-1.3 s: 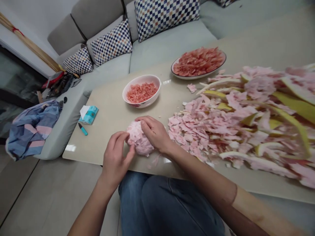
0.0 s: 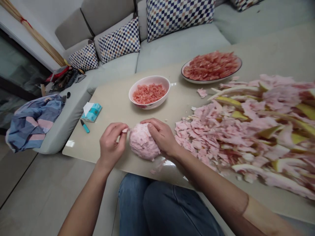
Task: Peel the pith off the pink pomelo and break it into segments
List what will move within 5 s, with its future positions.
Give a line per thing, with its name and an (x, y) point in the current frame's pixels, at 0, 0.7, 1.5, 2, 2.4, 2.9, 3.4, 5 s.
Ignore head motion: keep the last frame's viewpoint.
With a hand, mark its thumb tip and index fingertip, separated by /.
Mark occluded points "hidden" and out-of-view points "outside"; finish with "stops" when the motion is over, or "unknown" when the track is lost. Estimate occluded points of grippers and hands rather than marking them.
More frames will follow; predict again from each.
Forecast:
peeled pink pomelo: (144, 141) (146, 141) (145, 143) (139, 145) (137, 143) (133, 145) stops
left hand: (123, 128)/(128, 127) (139, 146)/(142, 137) (133, 142)/(140, 138) (136, 147)/(138, 142) (128, 135)/(131, 134) (123, 128)/(125, 128) (127, 143)/(129, 135) unknown
right hand: (148, 124)/(141, 125) (149, 124)/(141, 124) (149, 127)/(142, 123) (145, 142)/(142, 141) (145, 141)/(145, 140) (142, 149)/(136, 132) (142, 149)/(134, 133) (142, 148)/(133, 133)

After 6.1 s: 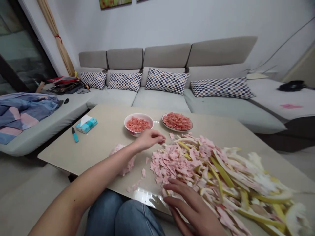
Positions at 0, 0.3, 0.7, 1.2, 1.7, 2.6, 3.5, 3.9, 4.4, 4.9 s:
left hand: (163, 138)/(166, 140) (141, 137)/(142, 135) (131, 147)/(130, 134) (123, 165)/(123, 144) (124, 164)/(123, 143) (124, 163)/(123, 142) (123, 166)/(123, 144) (124, 169)/(124, 145) (126, 156)/(122, 143) (128, 157)/(123, 143)
right hand: (174, 206)/(164, 201) (151, 184)/(143, 186) (139, 163)/(134, 163) (132, 152)/(131, 153) (133, 152)/(132, 152) (133, 150)/(133, 152) (145, 147)/(143, 148) (173, 158)/(170, 157) (133, 164)/(134, 165) (135, 164)/(135, 165)

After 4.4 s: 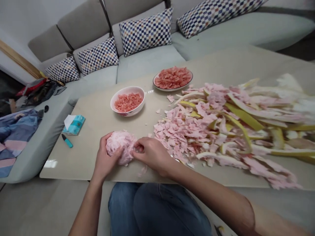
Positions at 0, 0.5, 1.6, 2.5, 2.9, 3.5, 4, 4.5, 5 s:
right hand: (132, 152)/(135, 151) (136, 150)/(135, 152) (161, 133)/(157, 133) (136, 144)/(135, 144) (136, 144)/(133, 139) (136, 143)/(132, 138) (136, 142)/(134, 142) (141, 140)/(137, 141) (137, 140)/(135, 142)

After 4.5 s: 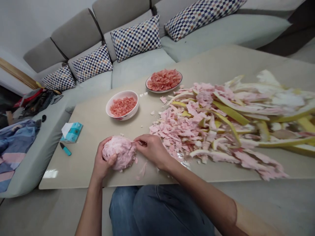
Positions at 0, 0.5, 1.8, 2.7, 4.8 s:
left hand: (116, 153)/(111, 139) (120, 152)/(113, 138) (124, 157)/(114, 140) (126, 157)/(118, 138) (130, 163)/(111, 145)
right hand: (137, 143)/(133, 144) (133, 144)/(132, 146) (135, 151)/(131, 148) (135, 151)/(134, 153) (116, 151)/(118, 155)

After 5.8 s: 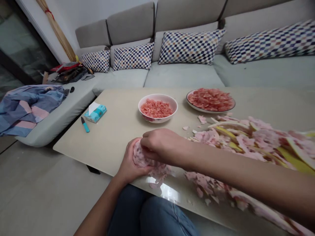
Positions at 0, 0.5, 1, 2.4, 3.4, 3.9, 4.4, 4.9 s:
peeled pink pomelo: (147, 156) (149, 155) (148, 156) (150, 158) (142, 146) (142, 148) (141, 146) (136, 144)
left hand: (152, 167)/(139, 139) (151, 168)/(139, 139) (144, 168)/(141, 136) (150, 166)/(141, 142) (144, 138)/(133, 130) (143, 140)/(133, 131) (141, 139)/(131, 132) (134, 134)/(125, 127)

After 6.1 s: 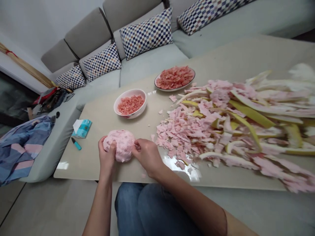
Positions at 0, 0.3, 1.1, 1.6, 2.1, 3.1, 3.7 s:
peeled pink pomelo: (120, 146) (123, 149) (121, 145) (122, 147) (119, 148) (130, 152) (129, 152)
left hand: (114, 142)/(108, 138) (116, 146)/(110, 142) (115, 142)/(112, 134) (122, 147)/(115, 132) (113, 148)/(110, 136) (132, 160)/(122, 137) (132, 159)/(121, 138)
right hand: (136, 147)/(134, 149) (141, 148)/(139, 152) (133, 143)/(133, 143) (137, 140)/(138, 145) (169, 134)/(165, 135) (138, 144)/(137, 146) (153, 144)/(147, 143)

